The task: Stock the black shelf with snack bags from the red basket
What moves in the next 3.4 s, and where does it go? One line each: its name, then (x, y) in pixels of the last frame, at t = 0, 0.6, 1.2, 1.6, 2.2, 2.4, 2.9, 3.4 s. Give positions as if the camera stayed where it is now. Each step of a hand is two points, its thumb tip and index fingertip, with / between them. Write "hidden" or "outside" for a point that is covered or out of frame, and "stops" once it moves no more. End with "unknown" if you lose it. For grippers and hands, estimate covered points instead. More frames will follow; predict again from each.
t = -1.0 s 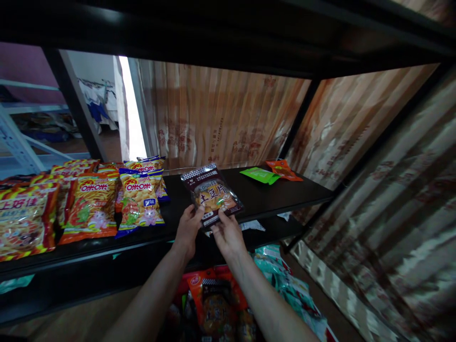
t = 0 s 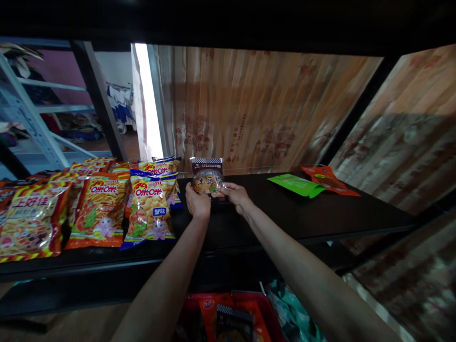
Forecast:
brown potato chip bag: (207, 178) (200, 175) (198, 177) (198, 176) (196, 176) (197, 176) (195, 180) (195, 180)
yellow and blue Mimi snack bag: (150, 207) (150, 207) (150, 207) (150, 207) (150, 207) (150, 207) (151, 204) (152, 198)
left hand: (199, 191)/(190, 183) (200, 187)/(188, 183) (201, 190)/(188, 182) (200, 191)/(190, 182) (199, 190)/(190, 182) (200, 188)/(192, 179) (165, 206)/(157, 191) (150, 213)/(136, 201)
right hand: (218, 188)/(220, 184) (209, 184)/(209, 182) (209, 184)/(209, 182) (208, 183)/(208, 183) (208, 183)/(211, 180) (211, 181)/(215, 175) (175, 208)/(177, 198) (157, 221)/(162, 197)

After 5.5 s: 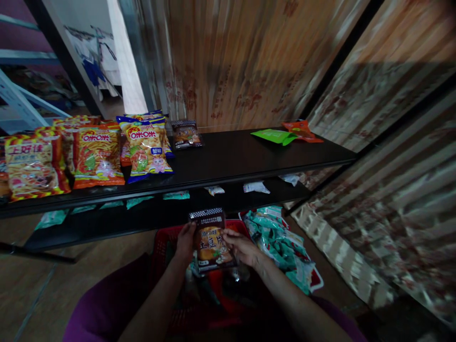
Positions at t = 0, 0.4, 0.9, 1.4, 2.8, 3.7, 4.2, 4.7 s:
brown potato chip bag: (211, 241) (213, 236) (213, 228) (213, 219) (221, 208) (220, 207) (217, 211) (216, 210)
right hand: (223, 238)/(222, 234) (230, 214)/(229, 214) (228, 211)/(223, 210) (231, 230)/(226, 219) (241, 223)/(237, 213) (242, 242)/(237, 221) (244, 251)/(235, 223) (245, 249)/(235, 223)

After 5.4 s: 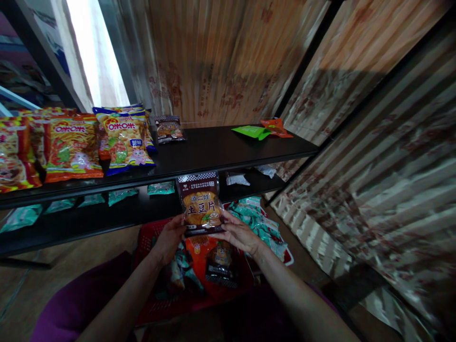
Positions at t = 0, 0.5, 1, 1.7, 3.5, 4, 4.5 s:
brown potato chip bag: (200, 203) (200, 205) (199, 207) (188, 215) (199, 215) stops
left hand: (193, 228)/(195, 214) (178, 217)/(177, 212) (202, 215)/(194, 203) (179, 212)/(187, 208) (179, 200)/(188, 199) (179, 198)/(187, 199) (182, 195)/(190, 197)
right hand: (221, 228)/(214, 209) (221, 230)/(215, 211) (216, 231)/(211, 210) (211, 231)/(208, 215) (217, 219)/(215, 216) (219, 216)/(221, 216) (215, 220)/(214, 215)

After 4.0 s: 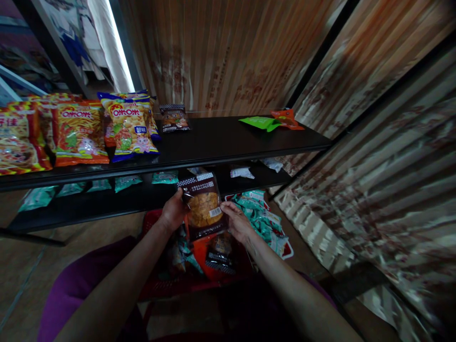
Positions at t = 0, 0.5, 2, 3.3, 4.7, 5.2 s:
left hand: (182, 188)/(190, 188) (185, 185)/(193, 187) (200, 229)/(200, 220) (193, 210)/(189, 204) (192, 202)/(195, 200) unknown

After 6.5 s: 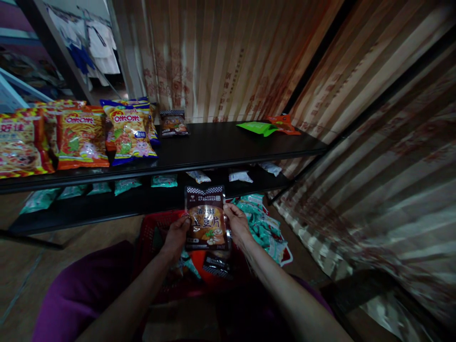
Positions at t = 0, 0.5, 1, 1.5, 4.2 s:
brown potato chip bag: (207, 219) (206, 211) (206, 197) (208, 181) hidden
right hand: (223, 205)/(223, 209) (222, 207)/(218, 208) (223, 207)/(218, 204) (226, 189)/(221, 188) (186, 120)/(187, 120)

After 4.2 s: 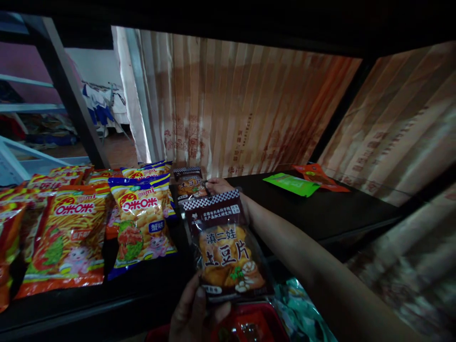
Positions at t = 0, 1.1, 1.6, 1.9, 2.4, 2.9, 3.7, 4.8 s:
brown potato chip bag: hidden (219, 233) (219, 233) (227, 220) (245, 248) (249, 269) (244, 240) (227, 214)

